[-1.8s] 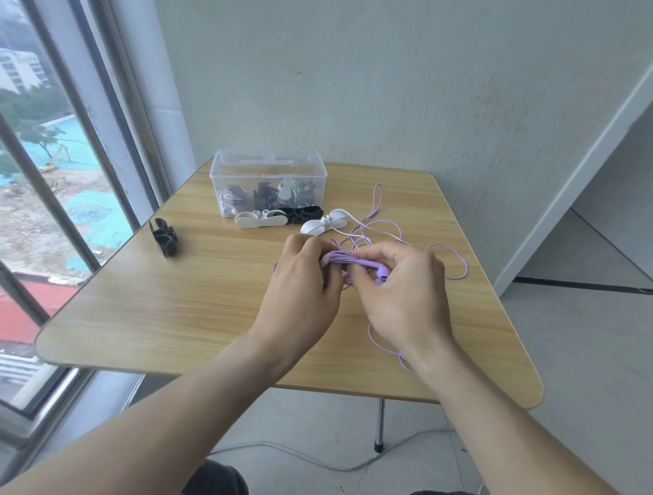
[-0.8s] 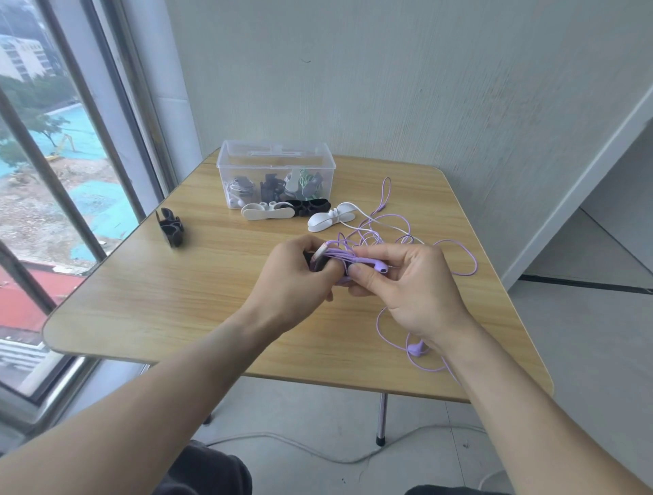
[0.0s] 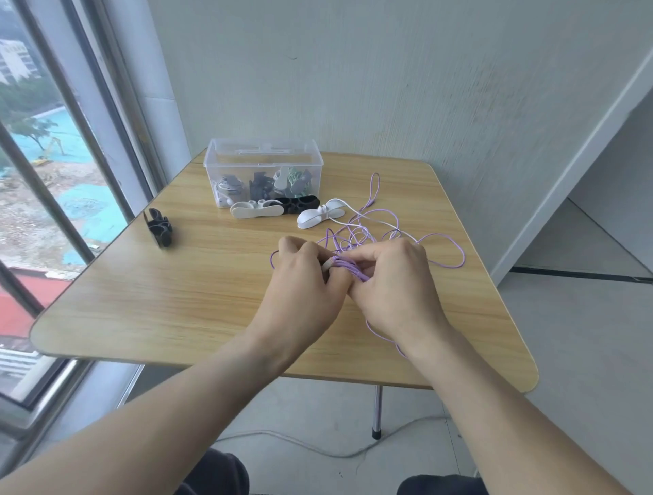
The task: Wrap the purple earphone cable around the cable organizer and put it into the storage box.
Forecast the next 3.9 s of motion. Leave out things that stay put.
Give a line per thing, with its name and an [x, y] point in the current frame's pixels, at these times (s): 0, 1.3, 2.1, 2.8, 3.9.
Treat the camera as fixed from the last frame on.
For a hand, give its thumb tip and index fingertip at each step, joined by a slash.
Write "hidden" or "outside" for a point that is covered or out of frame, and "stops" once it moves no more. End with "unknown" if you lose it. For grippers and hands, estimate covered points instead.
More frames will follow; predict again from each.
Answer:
purple earphones wound on black organizer: [341, 265] [334, 251] [331, 269] [316, 250] [309, 215]
left hand: [342, 264]/[335, 261] [326, 248]/[338, 249] [305, 255]/[328, 258] [293, 238]/[315, 244] [299, 214]/[309, 214]
right hand: [336, 268]/[328, 263] [343, 259]/[349, 245] [351, 264]/[342, 256] [358, 250]/[356, 253] [310, 248]/[300, 246]

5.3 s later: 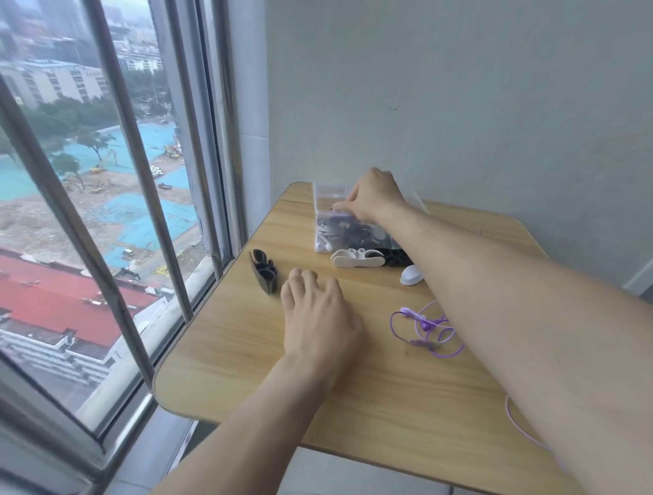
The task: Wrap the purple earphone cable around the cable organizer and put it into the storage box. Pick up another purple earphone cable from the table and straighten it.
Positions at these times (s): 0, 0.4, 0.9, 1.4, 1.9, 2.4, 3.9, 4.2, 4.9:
light purple earphone cable: [594, 427] [594, 427] [594, 427] [594, 427] [588, 411] [641, 373] [603, 313] [585, 239] [594, 171]
darker purple tangled earphones: [428, 329] [428, 329] [456, 313] [420, 306] [398, 306] [399, 305] [439, 327] [444, 306] [442, 303]
white cable with white organizer: [412, 275] [412, 275] [412, 275] [412, 275] [412, 275] [412, 275] [423, 331] [429, 317] [420, 324]
left hand: [343, 301]/[333, 291] [354, 303]/[347, 288] [460, 340]/[446, 320] [411, 294]/[409, 299] [494, 387]/[523, 366] [476, 369]/[499, 377] [551, 232]/[546, 254] [498, 250]/[484, 241] [475, 250]/[470, 251]
right hand: [334, 206]/[353, 212] [386, 168]/[382, 199] [498, 338]/[496, 309] [542, 366]/[550, 340] [551, 428]/[559, 424] [651, 318]/[632, 364] [478, 298]/[473, 298] [494, 222]/[493, 247] [521, 143]/[514, 162]

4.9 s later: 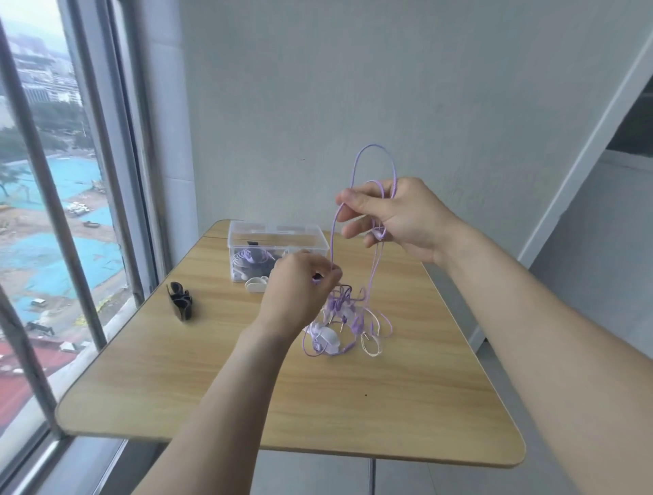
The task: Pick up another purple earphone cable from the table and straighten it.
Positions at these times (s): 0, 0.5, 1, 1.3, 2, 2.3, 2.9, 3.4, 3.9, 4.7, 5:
light purple earphone cable: [372, 214] [370, 227] [368, 237] [370, 232] [376, 222] [384, 230] [392, 269] [410, 325] [447, 277] [388, 317] [376, 315]
darker purple tangled earphones: [339, 316] [285, 304] [320, 318] [330, 316] [328, 304] [329, 306] [323, 314] [329, 338] [303, 292] [339, 331] [332, 327]
white cable with white organizer: [326, 337] [276, 338] [306, 344] [318, 339] [319, 334] [314, 339] [313, 341] [309, 348] [283, 322] [296, 339] [303, 336]
left hand: [338, 269]/[337, 270] [259, 226]/[266, 237] [330, 223]/[329, 238] [339, 272]/[344, 277] [331, 252]/[328, 267] [337, 256]/[335, 269] [316, 265]/[320, 279] [318, 308]/[321, 318] [280, 262]/[280, 266] [348, 305]/[345, 313] [328, 288]/[326, 300]
right hand: [341, 196]/[341, 208] [387, 250]/[397, 265] [326, 267]/[339, 280] [352, 229]/[352, 239] [373, 209]/[372, 220] [384, 217]/[380, 228] [387, 280]/[388, 283] [396, 317]/[420, 337] [491, 287]/[484, 290] [341, 320]/[351, 303] [348, 308]/[350, 308]

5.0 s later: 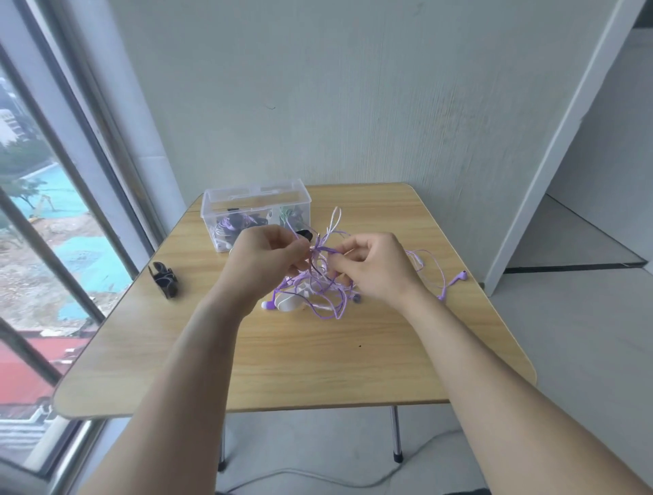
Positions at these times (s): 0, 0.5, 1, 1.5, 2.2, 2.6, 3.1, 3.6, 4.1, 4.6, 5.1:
darker purple tangled earphones: [314, 283] [314, 283] [322, 281] [325, 287] [331, 288] [333, 287] [334, 286] [332, 279] [339, 288] stops
white cable with white organizer: [301, 296] [301, 300] [304, 303] [316, 320] [315, 318] [315, 319] [319, 320] [320, 318] [337, 319] stops
left hand: [303, 243]/[303, 256] [298, 227]/[297, 240] [308, 254]/[313, 254] [300, 243]/[294, 267] [334, 259]/[327, 250] [351, 257]/[342, 266] [334, 254]/[333, 260] [329, 247]/[331, 251] [324, 263]/[322, 272] [346, 259]/[331, 253] [330, 238]/[332, 258]
right hand: [329, 261]/[332, 261] [331, 262]/[322, 251] [338, 244]/[334, 243] [348, 242]/[341, 239] [347, 253]/[352, 246] [348, 249]/[353, 243] [355, 251]/[359, 238] [341, 245]/[355, 231] [349, 234]/[351, 211] [344, 229]/[354, 216] [339, 230]/[350, 216]

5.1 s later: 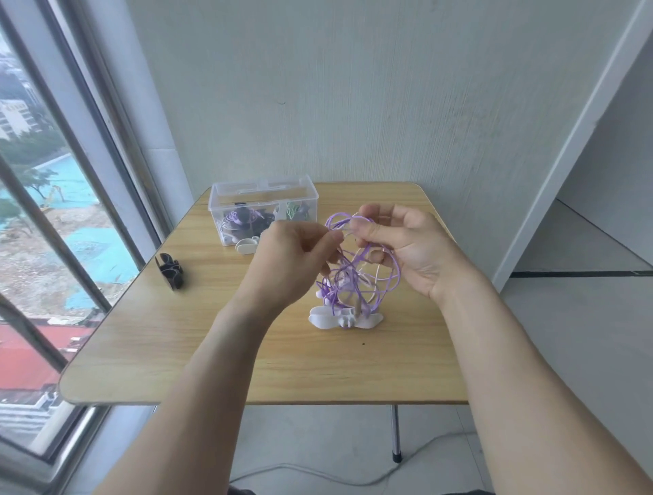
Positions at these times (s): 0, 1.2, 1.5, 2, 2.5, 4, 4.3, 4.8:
light purple earphone cable: [367, 255] [332, 265] [342, 283] [339, 276] [327, 273] [349, 234] [351, 230] [385, 203]
darker purple tangled earphones: [347, 283] [329, 310] [331, 310] [332, 311] [335, 317] [268, 290] [285, 292] [285, 292]
white cable with white organizer: [345, 318] [337, 315] [337, 316] [339, 317] [339, 318] [287, 289] stops
left hand: [337, 234]/[338, 254] [258, 167]/[269, 180] [324, 253]/[305, 289] [304, 246]/[298, 268] [260, 233]/[262, 253] [320, 203]/[331, 214] [325, 185]/[337, 194] [298, 207]/[312, 218]
right hand: [346, 226]/[358, 212] [325, 294]/[333, 294] [324, 274]/[332, 276] [325, 282]/[326, 279] [334, 286]/[334, 280] [311, 272]/[282, 265] [347, 242]/[369, 206] [439, 192]/[425, 222]

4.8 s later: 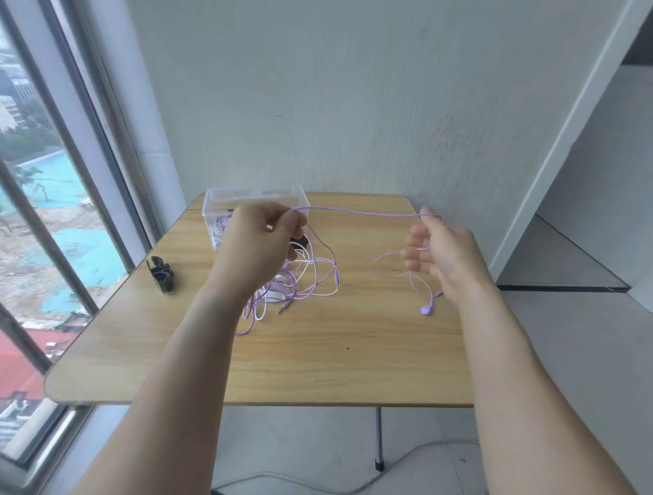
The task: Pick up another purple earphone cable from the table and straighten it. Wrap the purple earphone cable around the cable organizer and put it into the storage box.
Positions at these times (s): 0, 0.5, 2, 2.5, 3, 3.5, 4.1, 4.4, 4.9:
light purple earphone cable: [372, 214] [412, 264] [425, 253] [390, 287] [370, 298] [398, 281] [348, 277] [375, 280] [377, 256]
left hand: [290, 215]/[303, 226] [268, 210]/[279, 198] [310, 243]/[325, 250] [333, 243]/[342, 243] [317, 214]/[322, 202] [340, 274]/[359, 275] [317, 237]/[329, 227] [333, 265]/[349, 270] [316, 229]/[331, 231]
right hand: [422, 206]/[409, 234] [479, 252]/[479, 235] [423, 229]/[420, 227] [349, 238]/[343, 258] [329, 269]/[326, 285] [354, 248]/[364, 254] [322, 278]/[323, 291] [325, 264]/[344, 283] [356, 231]/[359, 249]

